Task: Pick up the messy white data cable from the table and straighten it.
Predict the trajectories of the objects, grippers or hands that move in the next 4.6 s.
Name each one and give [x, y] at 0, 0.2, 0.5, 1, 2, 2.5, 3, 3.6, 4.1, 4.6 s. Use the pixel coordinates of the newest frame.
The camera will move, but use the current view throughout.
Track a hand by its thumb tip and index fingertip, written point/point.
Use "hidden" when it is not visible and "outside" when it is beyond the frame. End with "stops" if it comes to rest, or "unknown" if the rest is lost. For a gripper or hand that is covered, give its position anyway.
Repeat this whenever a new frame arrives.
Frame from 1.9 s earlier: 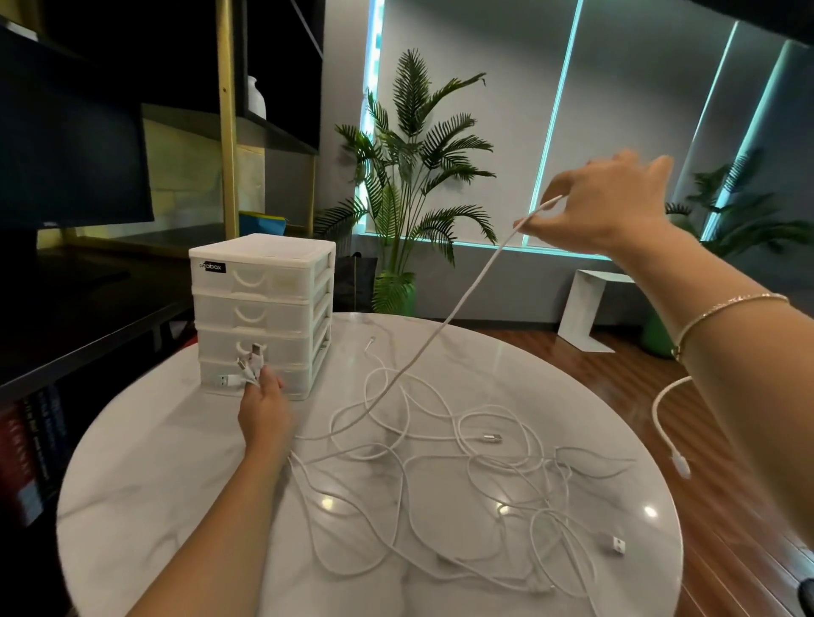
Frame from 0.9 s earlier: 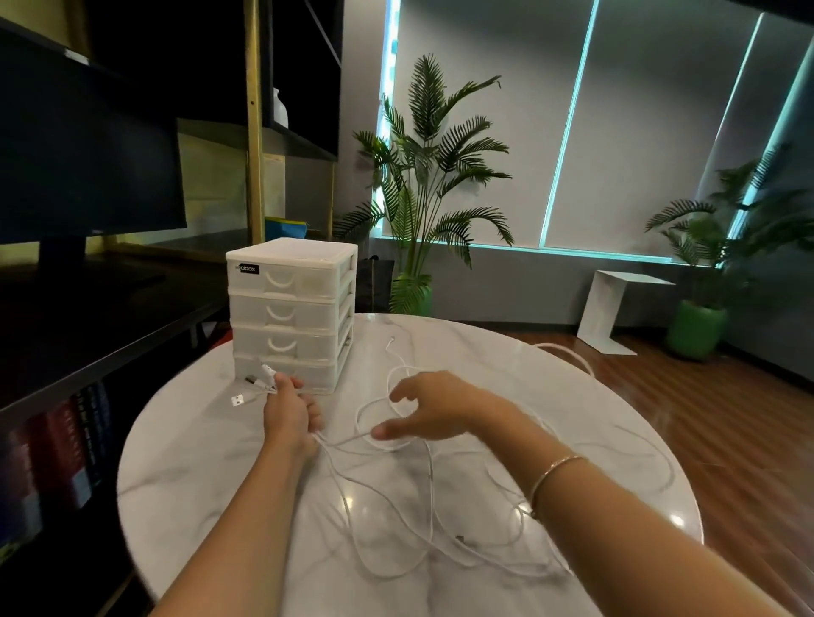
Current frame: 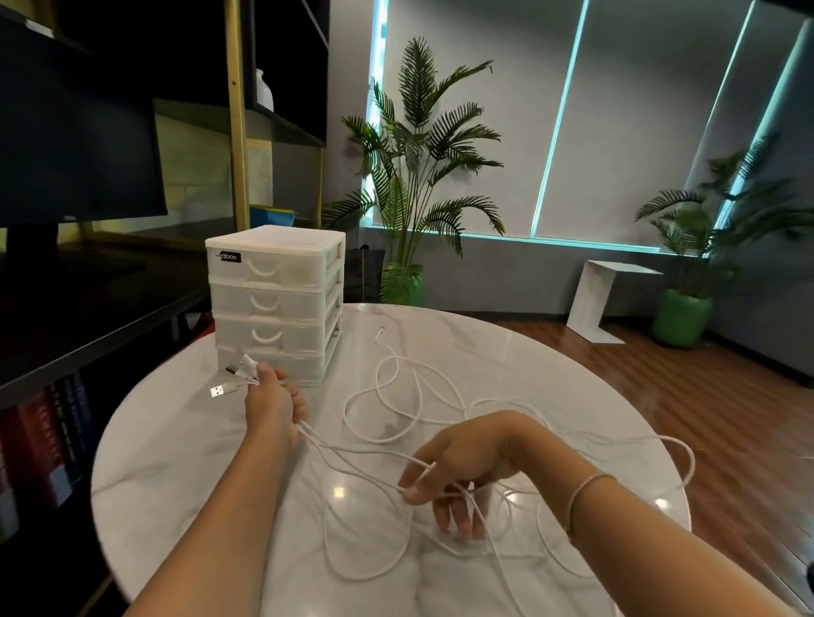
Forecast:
bunch of white data cables: [388, 477] [392, 478] [402, 473] [410, 464] [412, 444] [409, 443] [406, 446] [404, 450] [411, 446] [418, 451]
left hand: [258, 361]/[283, 375] [256, 361]/[282, 376] [258, 357]/[284, 373] [260, 356]/[284, 372] [267, 353]/[290, 370] [263, 356]/[287, 371] [268, 356]/[291, 369] stops
right hand: [407, 497]/[407, 494] [433, 482]/[431, 480] [461, 444]/[468, 436] [490, 420]/[500, 413] [470, 293]/[475, 300] [491, 336]/[495, 345] [493, 352]/[503, 329] [456, 346]/[451, 355] [511, 218]/[499, 220] [454, 318]/[464, 335]

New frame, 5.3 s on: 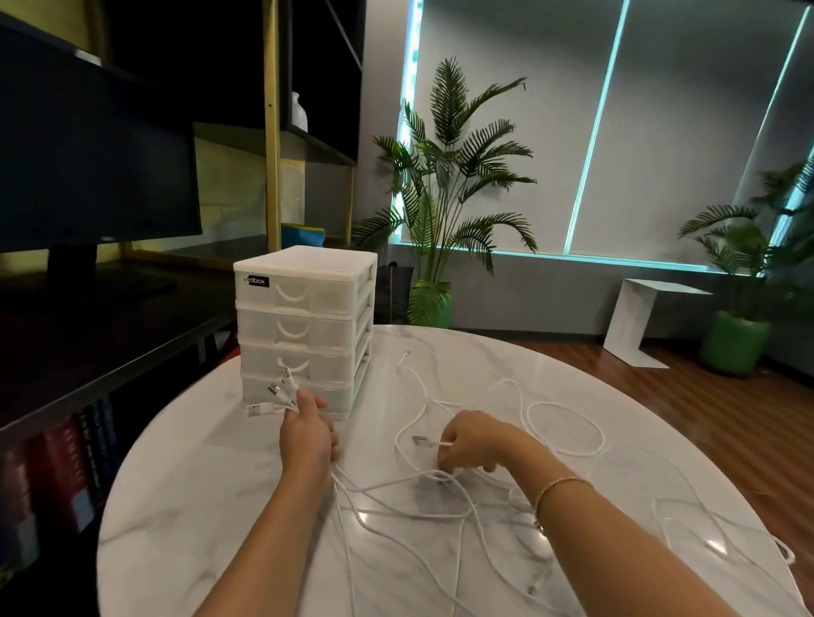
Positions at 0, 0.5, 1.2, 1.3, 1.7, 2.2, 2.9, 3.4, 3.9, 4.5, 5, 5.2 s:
bunch of white data cables: [439, 490] [441, 500] [441, 509] [429, 518] [478, 493] [455, 499] [463, 513] [458, 541] [447, 530] [460, 527] stops
left hand: [300, 387]/[323, 405] [298, 386]/[322, 406] [317, 383]/[339, 403] [318, 380]/[340, 400] [328, 373]/[363, 392] [310, 387]/[330, 398] [281, 385]/[300, 402] [327, 380]/[342, 401] [348, 383]/[362, 397] [357, 387]/[366, 415] [348, 386]/[363, 401] [339, 380]/[359, 379]
right hand: [442, 470]/[445, 465] [423, 436]/[439, 440] [379, 387]/[381, 345] [345, 386]/[361, 322] [340, 388]/[327, 387] [452, 390]/[460, 385] [586, 402]/[586, 392] [465, 505]/[501, 505] [478, 494]/[469, 487] [484, 375]/[486, 379] [505, 319]/[500, 313] [502, 274]/[500, 275]

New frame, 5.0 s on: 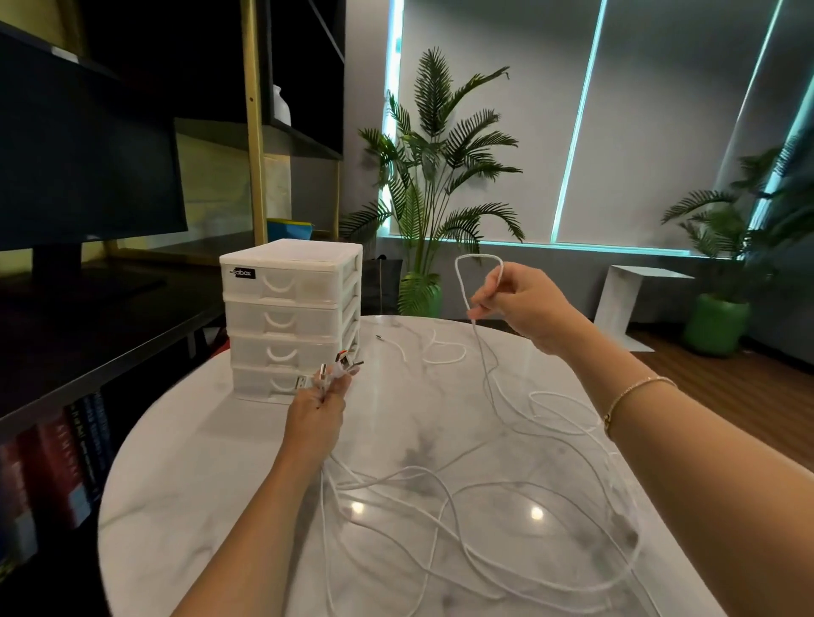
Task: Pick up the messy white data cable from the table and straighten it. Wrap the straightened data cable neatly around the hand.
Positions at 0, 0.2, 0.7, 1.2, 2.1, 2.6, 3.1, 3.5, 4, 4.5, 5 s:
bunch of white data cables: [452, 496] [447, 494] [460, 507] [458, 499] [403, 494] [396, 508] [400, 508] [393, 516] [396, 521] [396, 526] [410, 522]
left hand: [341, 371]/[356, 384] [332, 365]/[351, 364] [338, 369]/[354, 370] [336, 368]/[354, 379] [339, 361]/[348, 411] [351, 368]/[371, 423] [357, 368]/[389, 386] [342, 357]/[308, 344] [333, 373]/[332, 355] [295, 356]/[337, 362] [354, 359]/[349, 381]
right hand: [488, 302]/[482, 296] [483, 258]/[481, 259] [535, 306]/[531, 308] [555, 406]/[519, 405] [363, 367]/[341, 370] [352, 385]/[344, 419] [356, 382]/[347, 396] [349, 389]/[344, 404] [348, 394]/[345, 415] [337, 404]/[337, 402] [345, 409]/[343, 422]

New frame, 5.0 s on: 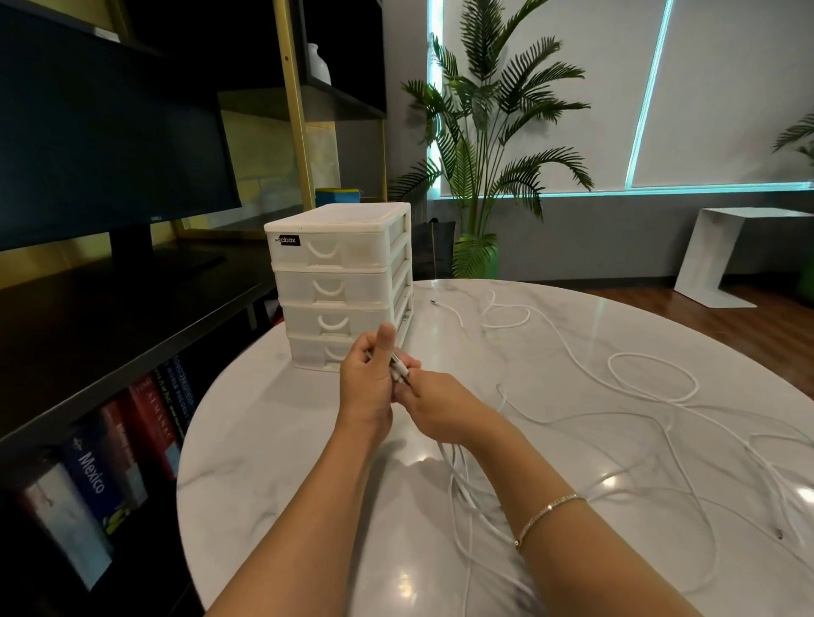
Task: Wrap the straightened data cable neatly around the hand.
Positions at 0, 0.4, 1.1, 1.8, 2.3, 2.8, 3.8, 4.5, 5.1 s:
bunch of white data cables: [471, 496] [463, 494] [472, 380] [493, 416] [535, 440] [515, 432] [518, 444] [527, 452] [387, 414]
left hand: [401, 323]/[398, 347] [359, 323]/[357, 326] [282, 328]/[289, 333] [299, 322]/[304, 327] [325, 329]/[337, 349] [317, 334]/[319, 342] [371, 361]/[372, 393] [354, 350]/[335, 387] [346, 375]/[326, 382]
right hand: [396, 377]/[395, 390] [387, 393]/[386, 414] [515, 371]/[507, 395] [356, 389]/[337, 395] [356, 397]/[368, 426] [372, 393]/[389, 423] [355, 400]/[371, 437] [379, 411]/[375, 428] [386, 412]/[404, 441]

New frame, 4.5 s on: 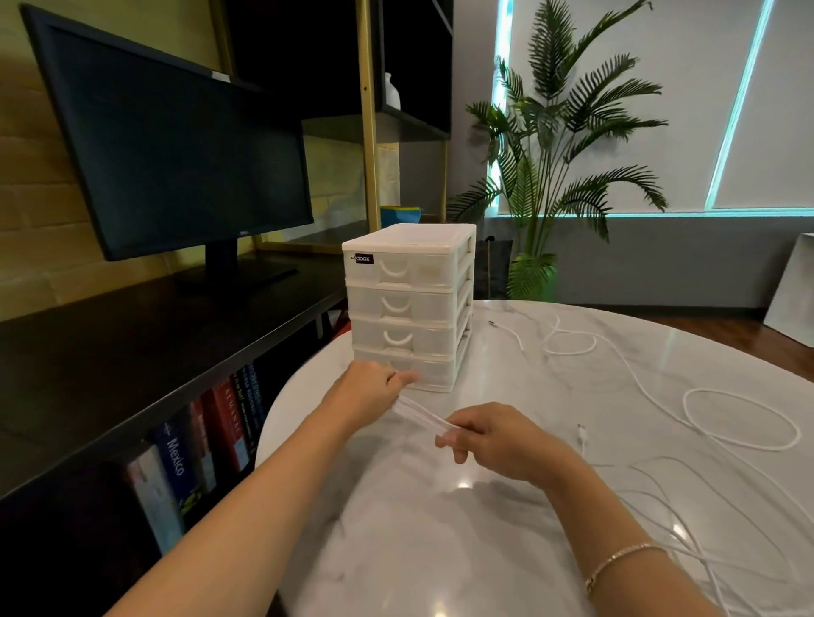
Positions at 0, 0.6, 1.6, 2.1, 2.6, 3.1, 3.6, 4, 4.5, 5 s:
bunch of white data cables: [598, 490] [449, 432] [447, 449] [427, 439] [452, 441] [487, 440] [471, 427] [495, 443] [547, 414] [552, 393]
left hand: [419, 366]/[399, 400] [410, 389]/[388, 394] [423, 402]/[382, 431] [406, 386]/[378, 424] [426, 404]/[399, 442] [476, 400]/[453, 443] [459, 380]/[443, 425] [476, 391]/[451, 431] [476, 387]/[463, 428] [462, 378]/[447, 414]
right hand: [443, 429]/[437, 445] [449, 431]/[467, 462] [456, 449]/[453, 472] [428, 438]/[453, 476] [462, 435]/[485, 470] [491, 441]/[485, 459] [475, 409]/[488, 443] [506, 450]/[500, 466] [631, 404]/[627, 424] [709, 341]/[712, 324]

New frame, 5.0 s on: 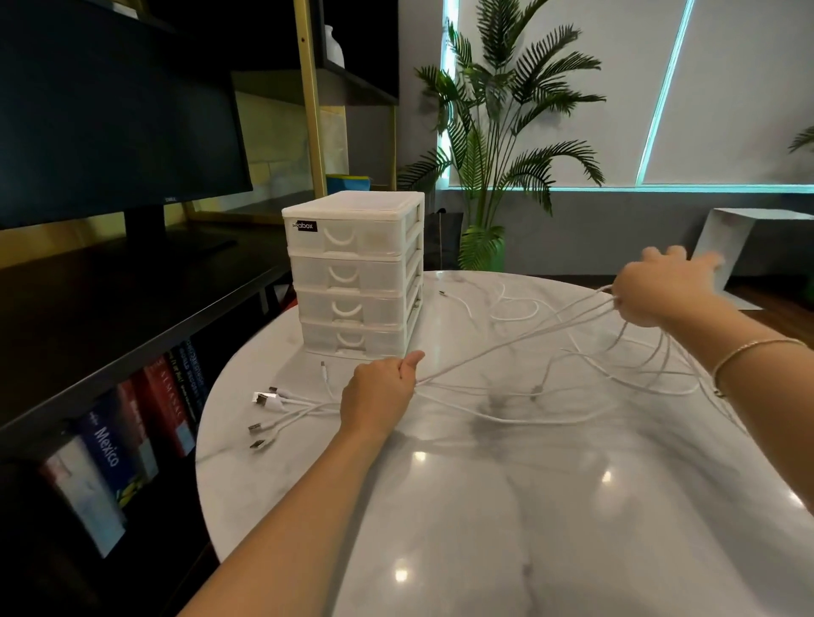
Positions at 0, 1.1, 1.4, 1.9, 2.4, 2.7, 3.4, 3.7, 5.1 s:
bunch of white data cables: [496, 356] [474, 403] [464, 403] [469, 369] [485, 341] [478, 333] [484, 362] [489, 368] [496, 377]
left hand: [410, 346]/[397, 383] [401, 337]/[398, 379] [403, 337]/[397, 382] [389, 335]/[390, 380] [378, 335]/[377, 352] [378, 335]/[374, 367] [356, 336]/[359, 349] [367, 340]/[364, 357] [383, 333]/[389, 367]
right hand: [632, 301]/[635, 285] [421, 365]/[405, 368] [426, 382]/[412, 382] [518, 365]/[515, 379] [653, 280]/[652, 276] [674, 248]/[675, 240] [678, 344]/[670, 294] [623, 282]/[630, 301] [403, 378]/[397, 399]

